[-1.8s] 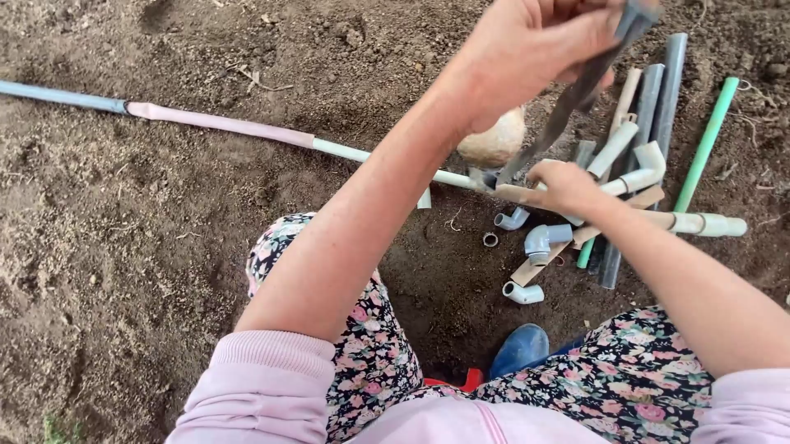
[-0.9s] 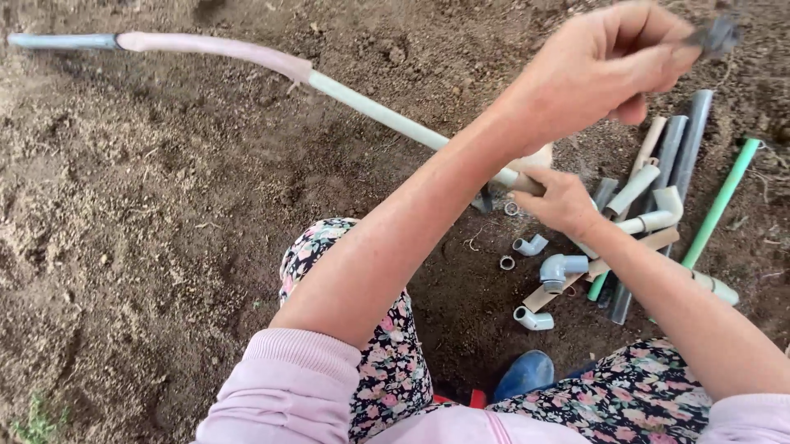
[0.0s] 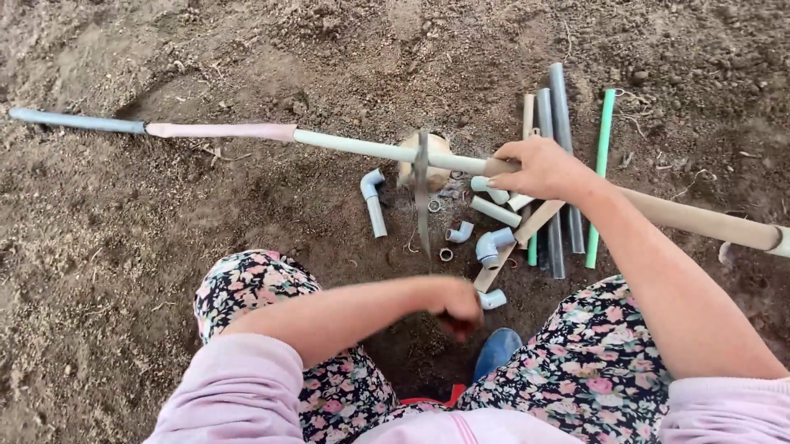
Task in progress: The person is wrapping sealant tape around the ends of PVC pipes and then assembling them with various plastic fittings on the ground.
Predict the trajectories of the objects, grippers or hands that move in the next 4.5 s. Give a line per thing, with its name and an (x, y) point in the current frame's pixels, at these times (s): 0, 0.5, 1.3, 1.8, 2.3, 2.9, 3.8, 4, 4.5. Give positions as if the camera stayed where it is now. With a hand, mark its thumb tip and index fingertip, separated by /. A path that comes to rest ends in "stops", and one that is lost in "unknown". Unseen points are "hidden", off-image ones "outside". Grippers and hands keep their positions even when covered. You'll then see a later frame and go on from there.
long joined multicolored PVC pipe: (447, 160) (447, 164) (448, 167) (447, 166) (439, 177) (436, 180) (434, 177) (434, 176) (430, 181)
black rubber sealing tape strip: (422, 197) (430, 240) (409, 162) (422, 340) (436, 268) (437, 267) (431, 255) (433, 248) (442, 225)
left hand: (474, 325)/(469, 334) (501, 371)/(502, 364) (417, 179)/(416, 177) (434, 320)/(431, 319) (464, 189)/(467, 194) (473, 196)/(476, 194) (481, 186)/(477, 201) (481, 171)/(473, 173) (487, 165)/(473, 168)
right hand: (492, 187)/(494, 167) (495, 190)/(497, 168) (495, 192)/(495, 171) (495, 193)/(498, 170) (493, 201)/(490, 170) (486, 203)/(480, 175) (489, 200)/(477, 177) (490, 203)/(481, 183) (484, 208)/(481, 191)

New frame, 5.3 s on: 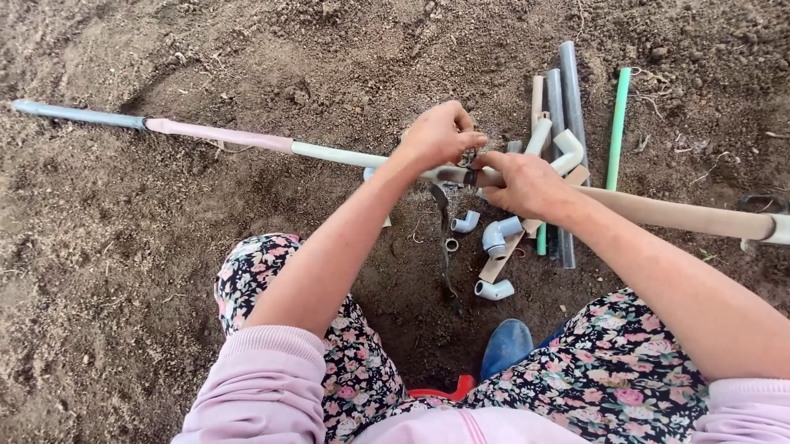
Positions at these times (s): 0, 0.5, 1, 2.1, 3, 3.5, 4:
black rubber sealing tape strip: (443, 203) (374, 108) (435, 125) (471, 178) (475, 168) (470, 166) (400, 109)
left hand: (486, 140)/(469, 138) (266, 57)/(261, 59) (389, 97)/(423, 65) (474, 192)/(474, 200) (476, 139)/(469, 149) (476, 135)/(468, 147) (339, 85)/(329, 92)

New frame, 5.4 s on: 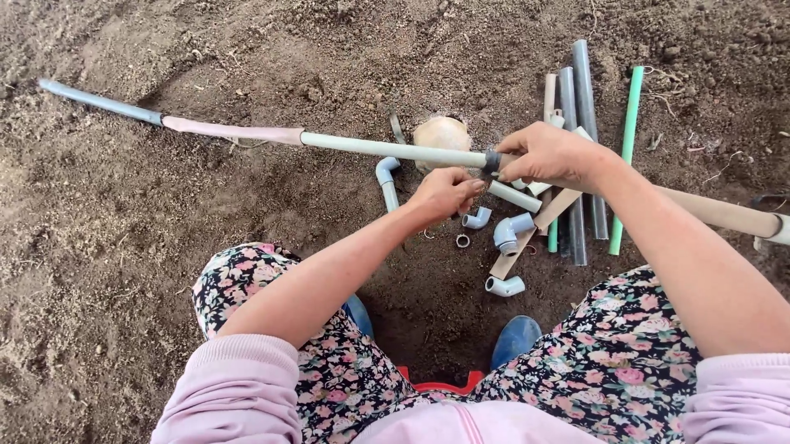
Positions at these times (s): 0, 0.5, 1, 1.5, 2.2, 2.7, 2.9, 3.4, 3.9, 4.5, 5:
long joined multicolored PVC pipe: (449, 157) (440, 161) (438, 161) (441, 177) (447, 168) (443, 161) (444, 161) (447, 162) (442, 163) (438, 166) (448, 159)
black rubber sealing tape strip: (486, 169) (482, 167) (480, 165) (419, 149) (483, 187) (484, 173) (485, 173) (490, 172) (485, 165) (482, 168) (492, 169)
left hand: (482, 184)/(477, 199) (485, 140)/(477, 155) (484, 129)/(478, 145) (371, 109)/(362, 119) (481, 205)/(466, 200) (491, 184)/(491, 184) (484, 186)/(489, 193) (493, 182)/(489, 197) (487, 137)/(484, 150) (484, 128)/(477, 148) (489, 180)/(475, 173)
right hand: (505, 183)/(491, 166) (500, 188)/(495, 167) (500, 189)/(491, 152) (503, 200)/(486, 179) (502, 195)/(492, 170) (495, 188)/(488, 163) (497, 188)/(490, 163) (504, 187)/(498, 163) (499, 193)/(494, 168) (499, 195)/(490, 164) (512, 182)/(497, 162)

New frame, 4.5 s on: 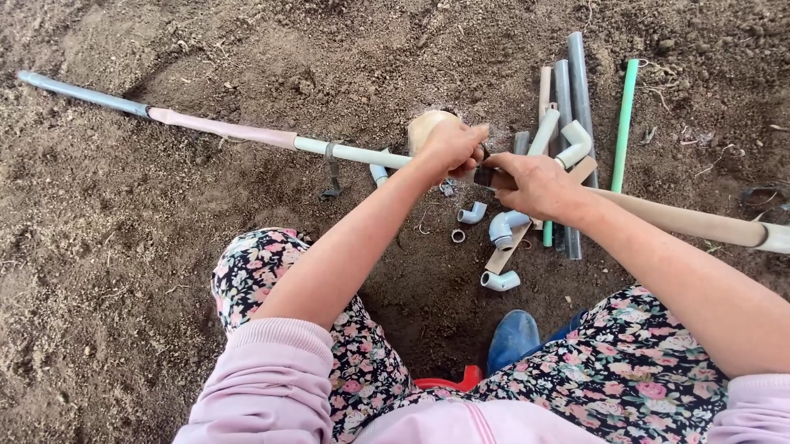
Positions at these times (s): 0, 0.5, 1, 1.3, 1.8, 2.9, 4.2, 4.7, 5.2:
long joined multicolored PVC pipe: (438, 168) (449, 161) (446, 165) (442, 165) (440, 156) (449, 161) (452, 154) (452, 158) (445, 164)
black rubber sealing tape strip: (483, 170) (493, 171) (490, 174) (487, 175) (485, 169) (489, 171) (495, 146) (474, 201) (479, 194)
left hand: (484, 130)/(478, 150) (490, 182)/(476, 175) (486, 187)/(488, 191) (484, 183)/(484, 194) (476, 168)/(478, 177) (494, 180)/(489, 191) (484, 170)/(488, 163) (470, 180)/(480, 186) (484, 182)/(483, 182)
right hand: (500, 198)/(491, 166) (513, 184)/(498, 164) (505, 192)/(495, 167) (502, 191)/(494, 164) (503, 183)/(494, 154) (491, 174)/(495, 162) (508, 160)/(504, 156) (505, 163)/(503, 158) (497, 172)/(494, 163)

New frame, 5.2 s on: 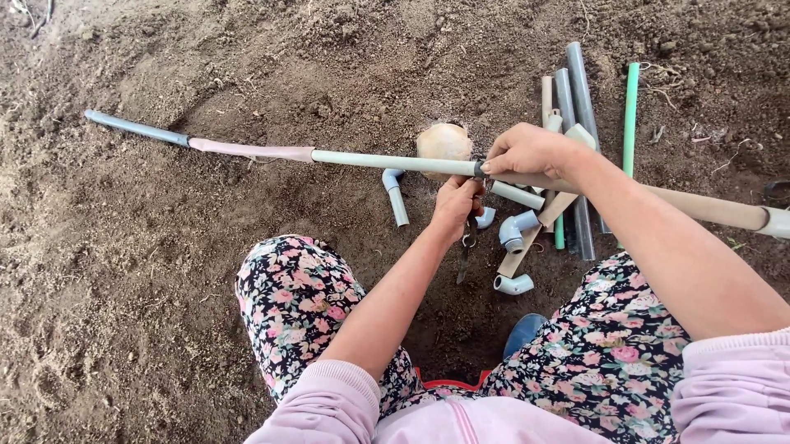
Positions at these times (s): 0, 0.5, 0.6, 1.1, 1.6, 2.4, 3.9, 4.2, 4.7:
long joined multicolored PVC pipe: (442, 165) (444, 165) (446, 164) (447, 164) (451, 162) (456, 163) (461, 170) (458, 170) (453, 167)
black rubber sealing tape strip: (475, 191) (481, 184) (483, 175) (485, 168) (490, 165) (499, 162) (497, 178) stops
left hand: (479, 180)/(478, 180) (485, 181)/(481, 186) (487, 182)/(487, 192) (487, 156)/(486, 171) (491, 146)/(493, 154) (487, 164)/(509, 153) (484, 221)/(481, 212) (502, 200)/(490, 186) (504, 201)/(497, 200)
right hand: (490, 169)/(488, 161) (489, 167)/(484, 156) (491, 167)/(486, 155) (493, 175)/(482, 164) (499, 179)/(493, 171) (509, 182)/(505, 164) (511, 192)/(499, 177) (507, 188)/(498, 176) (503, 179)/(495, 174)

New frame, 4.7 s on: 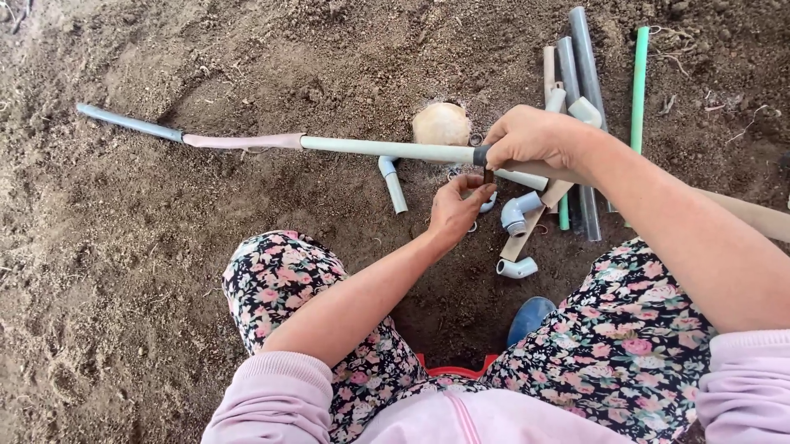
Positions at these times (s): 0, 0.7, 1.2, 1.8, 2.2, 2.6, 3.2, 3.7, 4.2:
black rubber sealing tape strip: (484, 164) (487, 163) (480, 154) (477, 159) (478, 148) (492, 165) (488, 165) (489, 160) (483, 158)
left hand: (495, 185)/(489, 183) (487, 188)/(486, 198) (471, 126)/(471, 145) (469, 124)/(464, 134) (439, 95)/(431, 72) (487, 204)/(474, 195) (485, 181)/(480, 183) (487, 176)/(483, 187) (483, 119)/(482, 136)
right hand: (493, 163)/(484, 157) (496, 168)/(486, 142) (495, 172)/(485, 150) (497, 170)/(474, 143) (502, 177)/(479, 152) (507, 183)/(490, 163) (500, 179)/(485, 158) (505, 174)/(493, 149) (504, 175)/(499, 154)

